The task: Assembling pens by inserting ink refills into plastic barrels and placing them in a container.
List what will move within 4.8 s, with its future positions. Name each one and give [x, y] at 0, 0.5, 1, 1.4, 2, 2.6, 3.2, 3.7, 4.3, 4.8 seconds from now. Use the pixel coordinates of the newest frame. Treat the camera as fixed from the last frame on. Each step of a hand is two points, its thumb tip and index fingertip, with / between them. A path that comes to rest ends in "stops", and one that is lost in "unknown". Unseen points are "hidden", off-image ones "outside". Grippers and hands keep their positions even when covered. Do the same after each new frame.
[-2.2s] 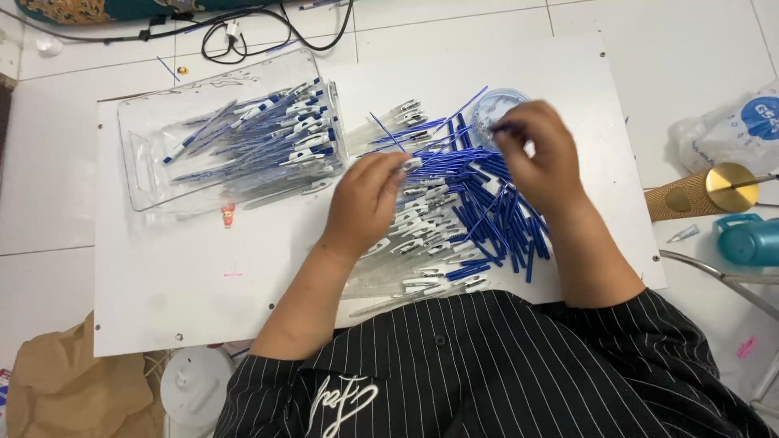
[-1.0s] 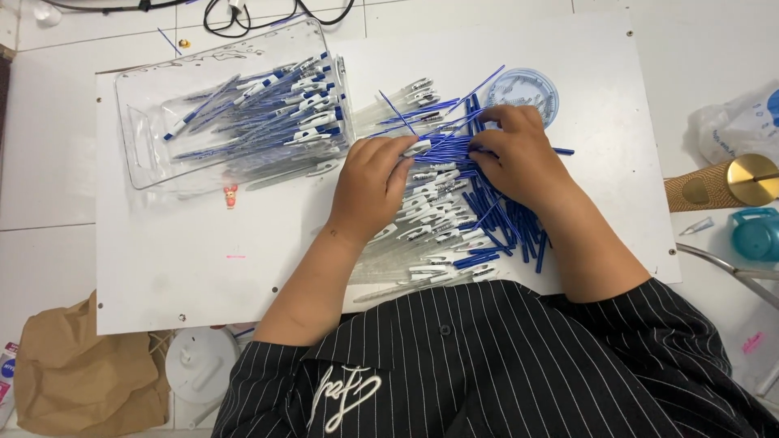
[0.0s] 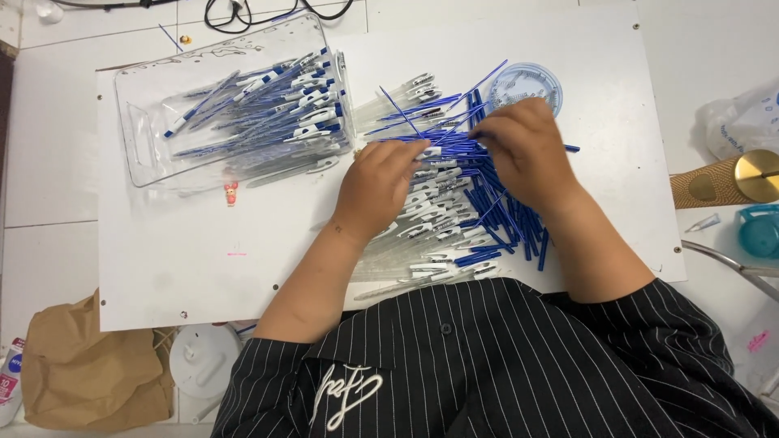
clear pen barrel with white clip: [416, 155] [398, 134] [392, 137] [402, 145] [423, 155] [425, 163] [430, 162] [287, 92] hidden hidden
dark blue pen plunger: hidden [528, 145] [554, 145] [539, 113] [481, 143] [469, 155] [467, 156] hidden hidden hidden
left hand: [414, 162]/[428, 142] [400, 148]/[406, 120] [396, 149]/[395, 127] [406, 160]/[406, 134] [419, 168]/[427, 144] [418, 174]/[425, 142] [419, 174]/[427, 150] [276, 107]/[278, 85] [360, 173]/[361, 162] [351, 205]/[358, 191]
right hand: [484, 131]/[473, 134] [533, 101]/[530, 94] [567, 158]/[567, 136] [544, 123]/[542, 111] [484, 148]/[480, 137] [465, 161]/[468, 136] [472, 149]/[470, 156] [529, 105]/[527, 93] [523, 100]/[524, 96] [526, 105]/[521, 92]

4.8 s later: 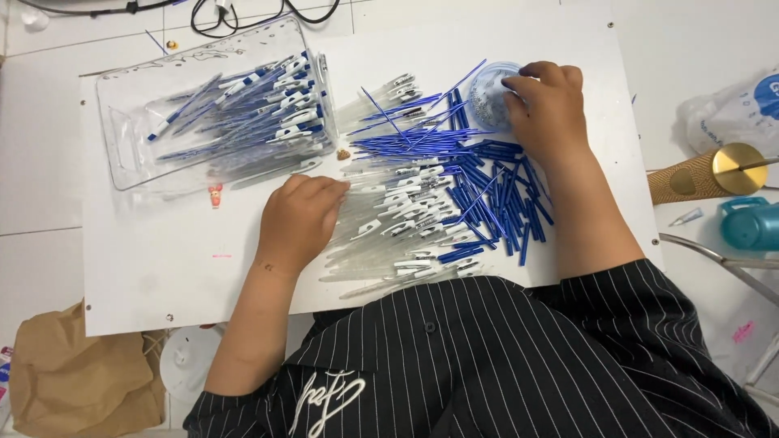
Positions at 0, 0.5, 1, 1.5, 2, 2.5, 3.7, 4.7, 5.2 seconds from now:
clear pen barrel with white clip: [353, 185] [403, 142] [401, 153] [404, 152] [407, 152] [410, 154] [387, 137] [407, 151] [404, 146]
left hand: [339, 199]/[346, 185] [385, 155]/[394, 140] [385, 159]/[394, 146] [386, 160]/[400, 145] [395, 168]/[405, 148] [394, 169]/[406, 146] [375, 150]/[384, 130] [394, 166]/[401, 146] [391, 163]/[399, 143]
right hand: [513, 96]/[507, 83] [513, 100]/[512, 91] [475, 134]/[470, 132] [462, 146]/[458, 140] [469, 137]/[465, 132] [467, 141]/[462, 134] [495, 129]/[493, 112] [545, 98]/[548, 89] [527, 151]/[525, 134]

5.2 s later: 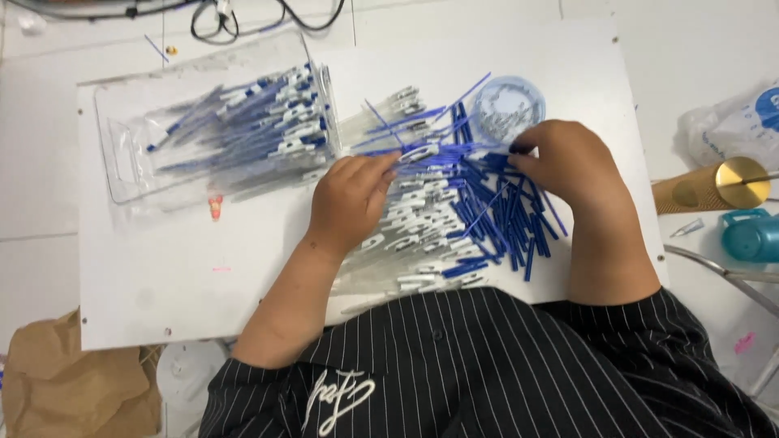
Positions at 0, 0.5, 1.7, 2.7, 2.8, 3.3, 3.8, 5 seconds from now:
clear pen barrel with white clip: [405, 157] [408, 159] [407, 161] [416, 174] [417, 173] [419, 174] [420, 176] hidden
dark blue pen plunger: hidden [506, 161] [481, 135] [458, 167] [459, 166] [460, 166] [461, 170] hidden
left hand: [392, 173]/[400, 154] [394, 176]/[400, 156] [394, 176]/[402, 153] [403, 187]/[412, 169] [403, 185]/[412, 166] [406, 185]/[415, 167] [403, 187]/[412, 168] [368, 224]/[370, 215]
right hand: [523, 162]/[521, 146] [514, 173]/[508, 154] [486, 141]/[485, 127] [458, 169]/[457, 159] [458, 169]/[456, 154] [466, 166]/[462, 159] [465, 165]/[462, 178] [513, 118]/[514, 105]

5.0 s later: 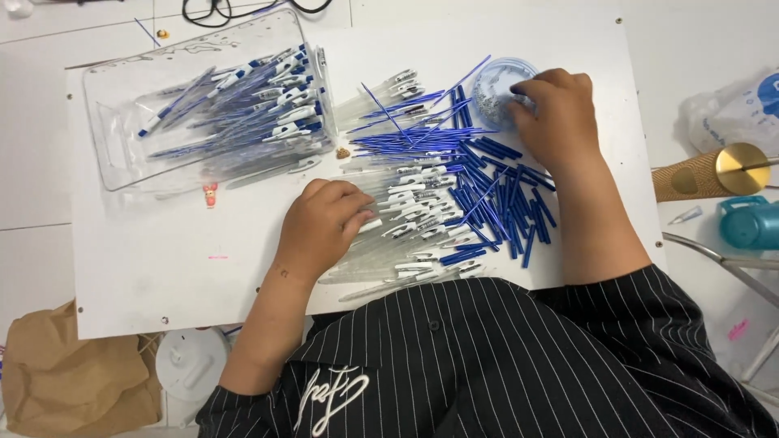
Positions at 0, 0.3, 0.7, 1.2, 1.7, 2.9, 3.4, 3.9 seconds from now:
clear pen barrel with white clip: hidden [372, 206] [406, 148] [406, 137] [409, 139] [412, 158] [409, 153] [421, 163]
small metal spring: hidden hidden [507, 97] [506, 91] [477, 117] hidden hidden [484, 131]
left hand: [367, 214]/[369, 204] [368, 209]/[366, 204] [394, 161]/[401, 147] [391, 152]/[405, 130] [393, 155]/[411, 133] [419, 168]/[423, 160] [414, 167]/[421, 163] [423, 175]/[431, 168]
right hand: [516, 105]/[517, 91] [518, 109]/[516, 102] [520, 100]/[516, 95] [520, 90]/[512, 87] [489, 117]/[482, 117] [476, 132]/[474, 117] [452, 157]/[454, 129] [496, 134]/[489, 127]

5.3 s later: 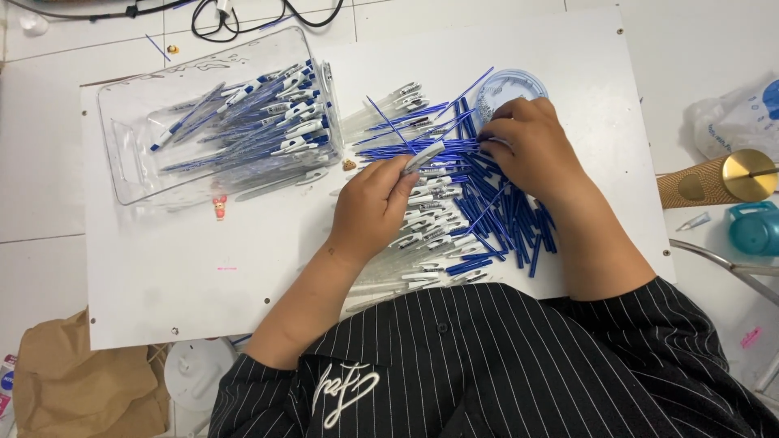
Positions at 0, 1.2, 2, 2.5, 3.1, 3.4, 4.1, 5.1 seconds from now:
clear pen barrel with white clip: [414, 163] [431, 175] [414, 162] [423, 162] [428, 171] [427, 173] [428, 168] [432, 164]
thin blue ink refill: [456, 146] [511, 134] hidden hidden hidden hidden hidden hidden
dark blue pen plunger: hidden hidden [511, 154] [493, 144] [475, 153] [470, 162] [467, 158] [471, 153]
left hand: [412, 175]/[417, 158] [429, 189]/[435, 168] [413, 176]/[408, 166] [419, 180]/[420, 163] [419, 185]/[425, 163] [415, 187]/[428, 166] [411, 183]/[424, 161] [411, 180]/[428, 155]
right hand: [490, 146]/[484, 133] [539, 115]/[542, 118] [518, 174]/[518, 157] [499, 155]/[496, 133] [482, 150]/[479, 144] [478, 154]/[475, 153] [470, 149]/[470, 155] [483, 134]/[474, 147]

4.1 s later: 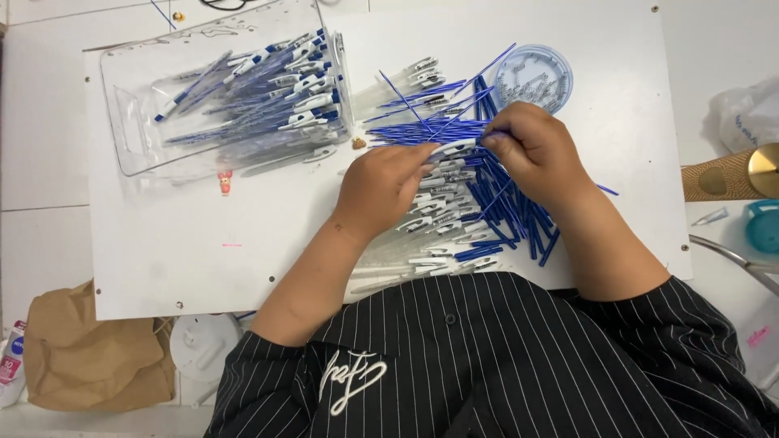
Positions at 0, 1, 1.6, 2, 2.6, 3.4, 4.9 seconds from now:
clear pen barrel with white clip: [441, 152] [445, 147] [447, 149] [451, 152] [356, 92] hidden hidden
clear pen barrel with white clip: hidden hidden hidden hidden hidden [418, 169] [423, 150]
left hand: [422, 168]/[437, 145] [423, 164]/[441, 138] [427, 166]/[445, 138] [430, 170]/[447, 146] [340, 103]/[341, 71] [414, 176]/[414, 166] [417, 153]/[419, 147]
right hand: [486, 133]/[486, 140] [501, 118]/[490, 131] [491, 127]/[488, 140] [497, 122]/[488, 153] [543, 91]/[533, 75] [544, 94]/[547, 76] [540, 81]/[540, 90]

